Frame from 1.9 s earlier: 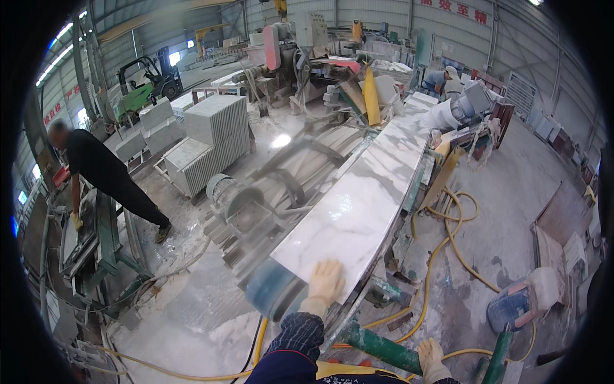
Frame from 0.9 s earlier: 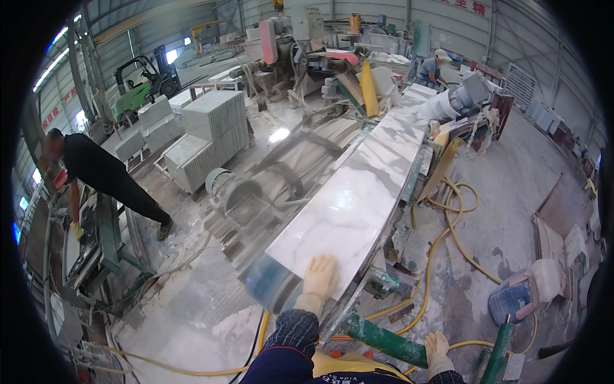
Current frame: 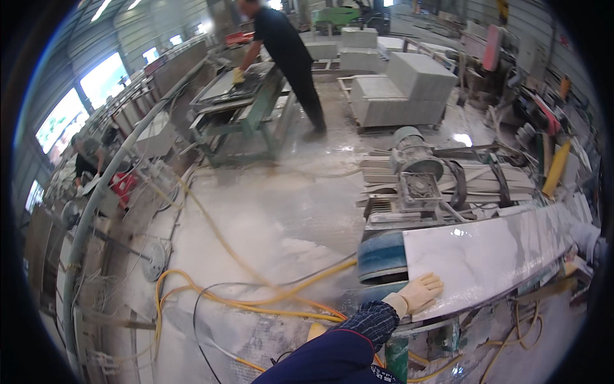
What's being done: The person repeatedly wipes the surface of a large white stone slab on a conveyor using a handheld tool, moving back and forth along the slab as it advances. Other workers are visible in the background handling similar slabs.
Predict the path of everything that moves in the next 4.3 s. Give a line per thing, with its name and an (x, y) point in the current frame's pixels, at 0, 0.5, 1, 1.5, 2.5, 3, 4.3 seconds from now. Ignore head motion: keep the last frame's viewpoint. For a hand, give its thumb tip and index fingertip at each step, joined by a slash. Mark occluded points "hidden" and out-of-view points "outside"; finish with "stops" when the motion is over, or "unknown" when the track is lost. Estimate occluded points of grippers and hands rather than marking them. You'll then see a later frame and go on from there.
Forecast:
white marble tile with faint veins: (443, 269) (443, 268) (429, 263) (430, 263) (423, 269) (420, 269) (413, 272)
left hand: (433, 302)/(441, 289) (429, 303)/(437, 290) (422, 301)/(431, 291) (418, 300)/(427, 292) (411, 300)/(421, 291) (408, 300)/(418, 291) (399, 299)/(409, 292)
right hand: outside (430, 374)/(428, 374) outside stops

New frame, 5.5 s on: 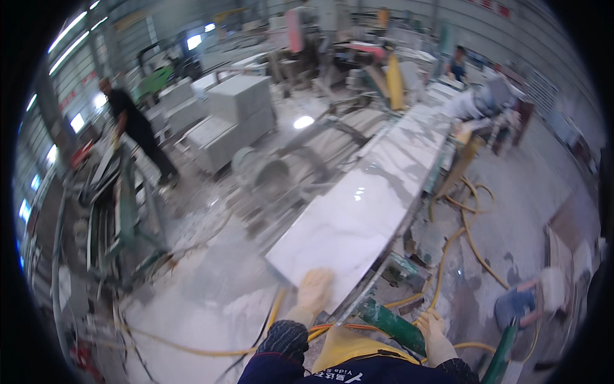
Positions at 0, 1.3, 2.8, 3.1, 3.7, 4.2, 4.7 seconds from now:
white marble tile with faint veins: (317, 257) (304, 269) hidden hidden hidden hidden hidden
left hand: (330, 286)/(332, 275) (327, 287)/(313, 270) outside outside outside outside outside
right hand: (429, 313)/(429, 309) (368, 244)/(361, 244) outside outside outside stops

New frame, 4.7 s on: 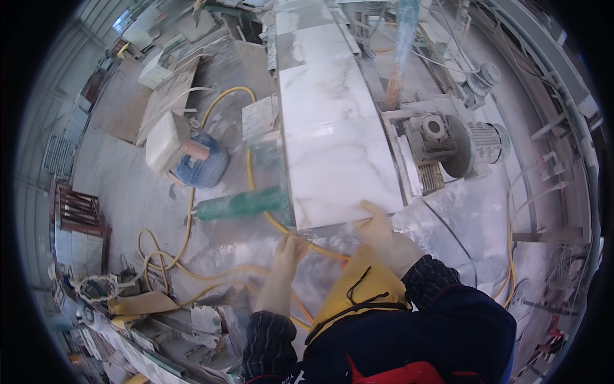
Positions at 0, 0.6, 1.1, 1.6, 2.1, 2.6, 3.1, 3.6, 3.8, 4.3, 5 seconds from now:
white marble tile with faint veins: (343, 173) (273, 238) stops
left hand: (293, 236)/(295, 232) (245, 363)/(243, 358) outside outside outside outside outside outside outside outside outside
right hand: (360, 219)/(359, 211) (325, 243)/(316, 245) (269, 254)/(270, 256) (246, 295)/(249, 291) (240, 297)/(243, 293) (246, 298)/(247, 291) (248, 301)/(248, 297) (252, 304)/(252, 301) (254, 305)/(253, 303) (254, 308)/(254, 305) (251, 304)/(251, 300)

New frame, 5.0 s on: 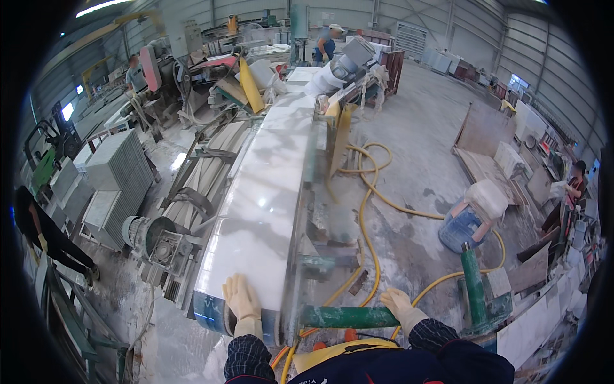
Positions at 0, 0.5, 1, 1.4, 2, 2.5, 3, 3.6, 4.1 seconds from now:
white marble tile with grey edge patch: (244, 264) (242, 265) (242, 268) (239, 272) (239, 279) (238, 286) (239, 291) stops
left hand: (251, 287)/(242, 277) (250, 290)/(243, 281) (249, 293)/(242, 284) (247, 297)/(243, 288) (248, 299)/(243, 289) (248, 302)/(242, 292) (247, 305)/(242, 295) (245, 309)/(240, 299) (246, 312)/(240, 302)

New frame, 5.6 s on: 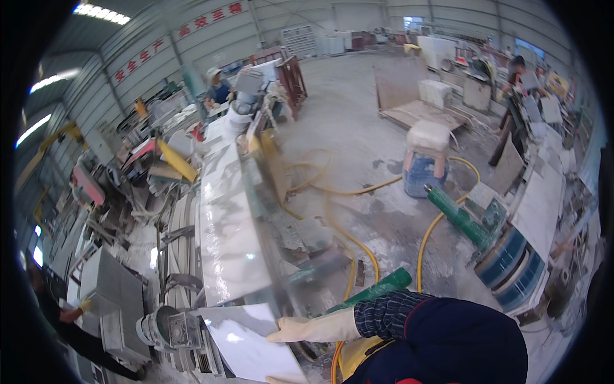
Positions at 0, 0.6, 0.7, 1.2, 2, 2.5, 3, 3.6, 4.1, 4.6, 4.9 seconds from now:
white marble tile with grey edge patch: (251, 344) (405, 265) (444, 263) (541, 259) (540, 249) (536, 248) (537, 246) (537, 243) (533, 243) (527, 248) (526, 243)
left hand: (273, 372)/(264, 370) (335, 289)/(335, 286) (371, 278)/(371, 277) (475, 279)/(473, 285) (487, 259)/(479, 263) (485, 257)/(480, 262) (440, 263)/(441, 264) (328, 282)/(335, 275) unknown
right hand: (266, 341)/(275, 336) (400, 288)/(391, 282) (420, 301)/(415, 292) (492, 307)/(489, 300) (494, 294)/(489, 289) (487, 295)/(484, 289) (489, 293)/(491, 291) (505, 285)/(497, 282) (508, 280)/(499, 278) (507, 275)/(500, 274) (471, 293)/(466, 291)

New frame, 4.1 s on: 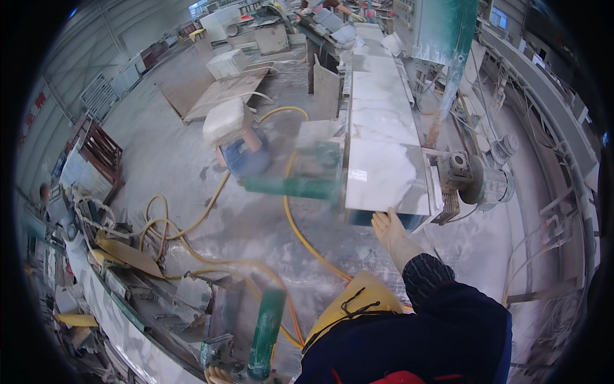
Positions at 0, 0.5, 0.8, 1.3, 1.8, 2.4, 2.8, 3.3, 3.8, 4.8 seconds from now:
white marble tile with grey edge patch: (387, 177) (374, 199) (358, 196) stops
right hand: (390, 208)/(380, 209) (386, 201)/(378, 201) (363, 238)/(356, 239) (306, 243)/(306, 242) (307, 250)/(306, 254) (304, 253)/(301, 258) (305, 255)/(303, 258) (307, 258)/(306, 259) (307, 258)/(307, 259) (280, 251)/(279, 249)

